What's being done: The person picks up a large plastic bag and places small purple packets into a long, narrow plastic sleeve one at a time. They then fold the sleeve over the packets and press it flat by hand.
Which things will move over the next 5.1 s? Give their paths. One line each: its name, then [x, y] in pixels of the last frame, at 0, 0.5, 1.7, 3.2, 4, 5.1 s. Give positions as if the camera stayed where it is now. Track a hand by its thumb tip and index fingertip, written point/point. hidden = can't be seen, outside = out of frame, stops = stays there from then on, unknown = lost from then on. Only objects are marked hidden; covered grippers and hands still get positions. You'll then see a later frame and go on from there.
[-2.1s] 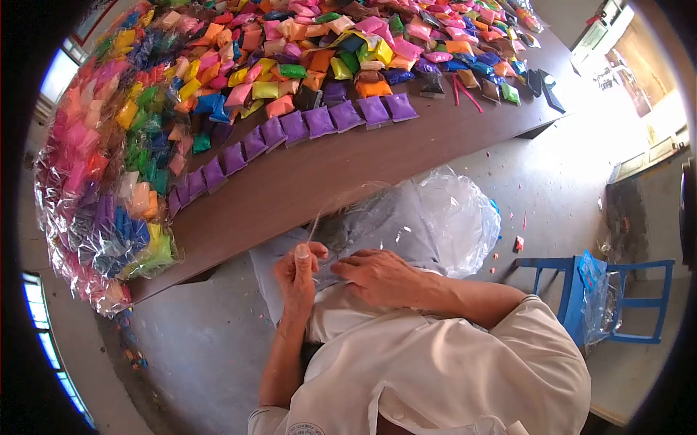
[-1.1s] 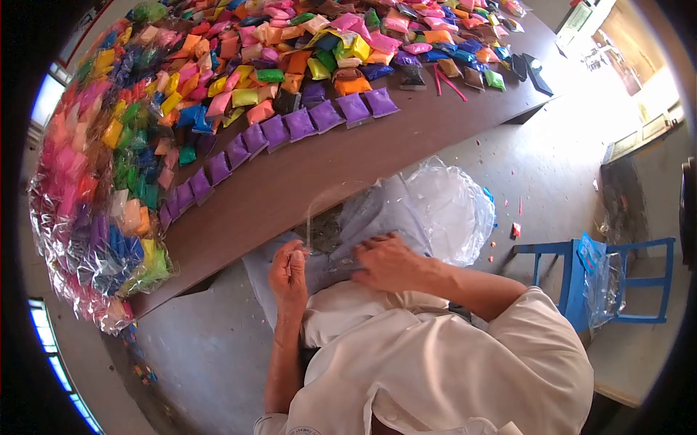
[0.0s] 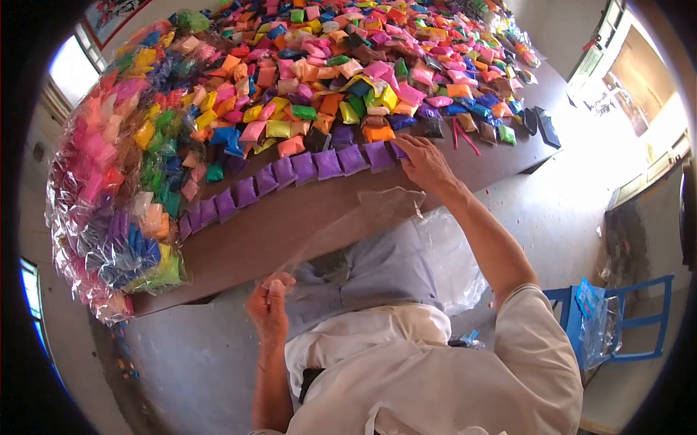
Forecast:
long clear plastic sleeve: [357, 221] [353, 228] [342, 221] [339, 195] [353, 197] [345, 207]
pair of purple packets: [399, 149] [371, 154] [411, 144] [308, 223] [310, 232] [303, 238]
left hand: [276, 282]/[285, 278] [278, 287]/[289, 285] [272, 283]/[284, 283] [275, 236]/[290, 239] [288, 237]/[297, 236] [285, 229]/[292, 231]
right hand: [407, 160]/[396, 139] [380, 170]/[369, 142] [418, 147]/[415, 128] [307, 228]/[317, 210] [311, 242]/[319, 224] [306, 248]/[298, 220]

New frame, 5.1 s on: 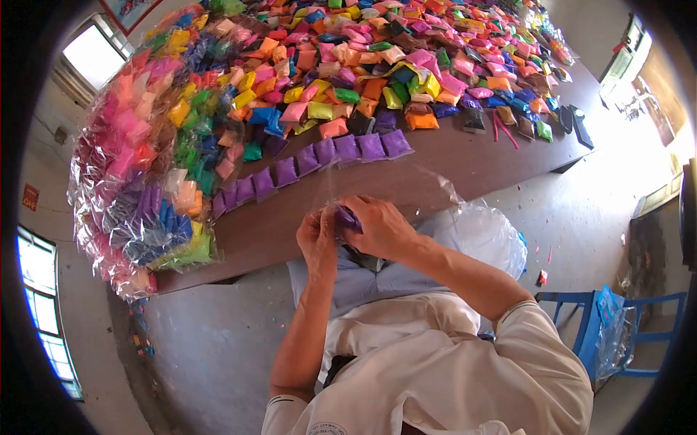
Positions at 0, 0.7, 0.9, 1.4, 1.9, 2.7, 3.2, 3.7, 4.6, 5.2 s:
pair of purple packets: [395, 144] [395, 144] [395, 144] [395, 144] [395, 144] [395, 144] [395, 144] [395, 144] [391, 142] [371, 147]
left hand: [329, 209]/[334, 212] [323, 214]/[332, 218] [323, 215]/[331, 221] [319, 215]/[330, 212] [319, 214]/[326, 213] [331, 216]/[331, 215] [328, 218]/[330, 213] [341, 217]/[335, 214] stops
right hand: [349, 229]/[343, 200] [349, 243]/[344, 210] [346, 243]/[340, 209] [350, 232]/[340, 203] [347, 238]/[339, 202] [352, 239]/[348, 204] [355, 237]/[348, 212] [362, 253]/[360, 231] [403, 146]/[389, 130] [377, 163]/[362, 131]

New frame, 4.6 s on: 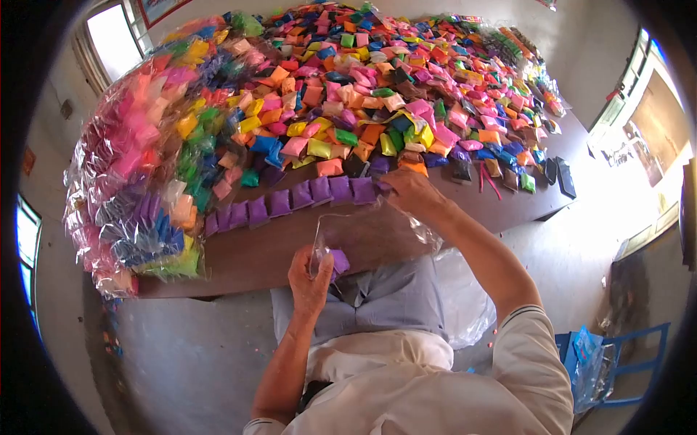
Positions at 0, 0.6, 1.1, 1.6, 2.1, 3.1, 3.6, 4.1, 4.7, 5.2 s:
long clear plastic sleeve: [376, 232] [377, 235] [379, 234] [379, 237] [377, 236] [373, 230] [373, 230] [364, 226] stops
pair of purple packets: [338, 261] [337, 263] [339, 262] [338, 261] [338, 260] [332, 260] [326, 246] [321, 238] [321, 238] [327, 238]
pair of purple packets: [382, 187] [363, 190] [387, 183] [394, 196] [428, 177] [350, 253] [344, 230] [340, 234] [341, 235] [348, 234]
left hand: [330, 257]/[321, 252] [332, 257]/[321, 251] [331, 257]/[319, 251] [331, 258]/[320, 252] [328, 258]/[322, 252] [325, 255]/[322, 256] [314, 234]/[321, 235] [308, 228]/[313, 227] [309, 228]/[312, 229] [316, 231]/[315, 237]
right hand: [393, 193]/[382, 176] [368, 206]/[357, 174] [397, 188]/[393, 159] [393, 188]/[396, 180] [434, 176]/[437, 154] [353, 273]/[350, 237] [348, 252]/[349, 224] [343, 256]/[341, 219] [361, 270]/[350, 225] [348, 185]/[339, 168]

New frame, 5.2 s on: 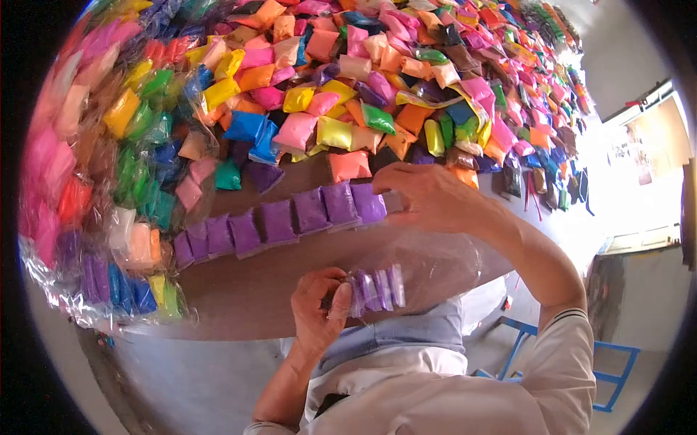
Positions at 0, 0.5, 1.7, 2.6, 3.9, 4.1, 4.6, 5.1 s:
long clear plastic sleeve: [414, 272] [412, 277] [408, 283] [408, 282] [398, 285] [392, 289] [394, 287] [403, 287]
pair of purple packets: [369, 202] [369, 206] [428, 151] [417, 282] [411, 290] [408, 292] [408, 292] [411, 287]
pair of purple packets: [310, 211] [310, 211] [310, 211] [310, 211] [310, 211] [305, 219] [288, 217] [294, 175]
right hand: [393, 216]/[380, 188] [385, 223]/[358, 188] [423, 173]/[421, 130] [414, 284]/[421, 268] [327, 234]/[311, 207] [308, 242]/[284, 208] [290, 234]/[268, 200] [299, 208]/[279, 160]

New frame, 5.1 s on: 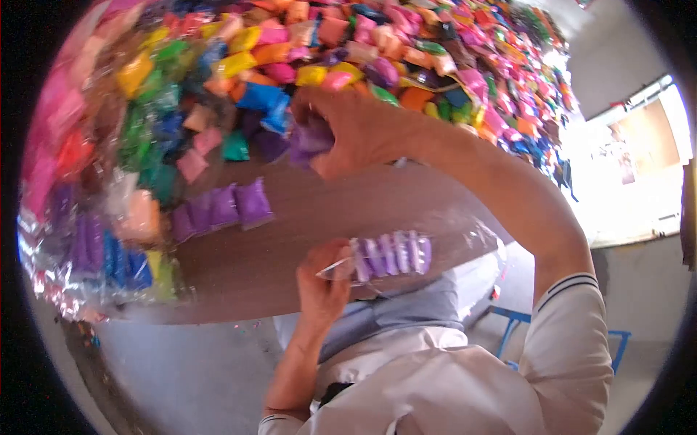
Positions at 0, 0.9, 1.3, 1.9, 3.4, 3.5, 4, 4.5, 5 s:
long clear plastic sleeve: [414, 250] [416, 247] [417, 248] [416, 266] [415, 252] [414, 251] [417, 248] [421, 249] [424, 247]
pair of purple packets: [311, 139] [441, 247] [439, 249] [444, 256] [445, 251] stops
pair of purple packets: [253, 202] [253, 202] [253, 202] [253, 202] [307, 183] [338, 173] [507, 294] [470, 249] [479, 241]
right hand: [323, 163]/[305, 119] [443, 253]/[449, 241] [463, 250]/[455, 231] [302, 255]/[285, 233] [320, 212]/[299, 183] [345, 194]/[329, 172] [513, 324]/[492, 274] [467, 260]/[475, 230] [477, 249]/[486, 224]

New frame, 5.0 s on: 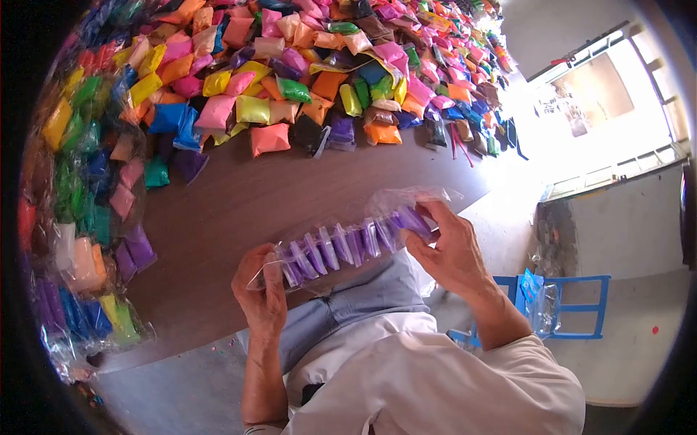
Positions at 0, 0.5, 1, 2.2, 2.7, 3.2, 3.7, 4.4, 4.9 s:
long clear plastic sleeve: [354, 239] [355, 241] [354, 239] [352, 242] [347, 243] [337, 248] [329, 260] [332, 253] [339, 246]
pair of purple packets: [348, 245] [349, 245] [347, 244] [348, 244] [348, 244] [346, 249] [344, 260] [354, 252] [347, 243]
pair of purple packets: [377, 236] [377, 237] [376, 236] [377, 238] [377, 239] [372, 246] [368, 261] [376, 253] [370, 239]
pair of purple packets: [414, 222] [403, 216] [406, 211] [398, 224] [399, 229] [398, 225] [392, 257] [396, 250] hidden
purple packet: [141, 248] [141, 248] [141, 248] [141, 248] [141, 248] [141, 248] [141, 248] [154, 247] [413, 231]
right hand: [411, 232]/[418, 203] [404, 225]/[405, 202] [416, 220]/[421, 207] [406, 235]/[388, 214] [408, 238]/[395, 218] [393, 278]/[371, 271] [163, 264]/[155, 246] [174, 246]/[168, 239] [426, 240]/[424, 205]

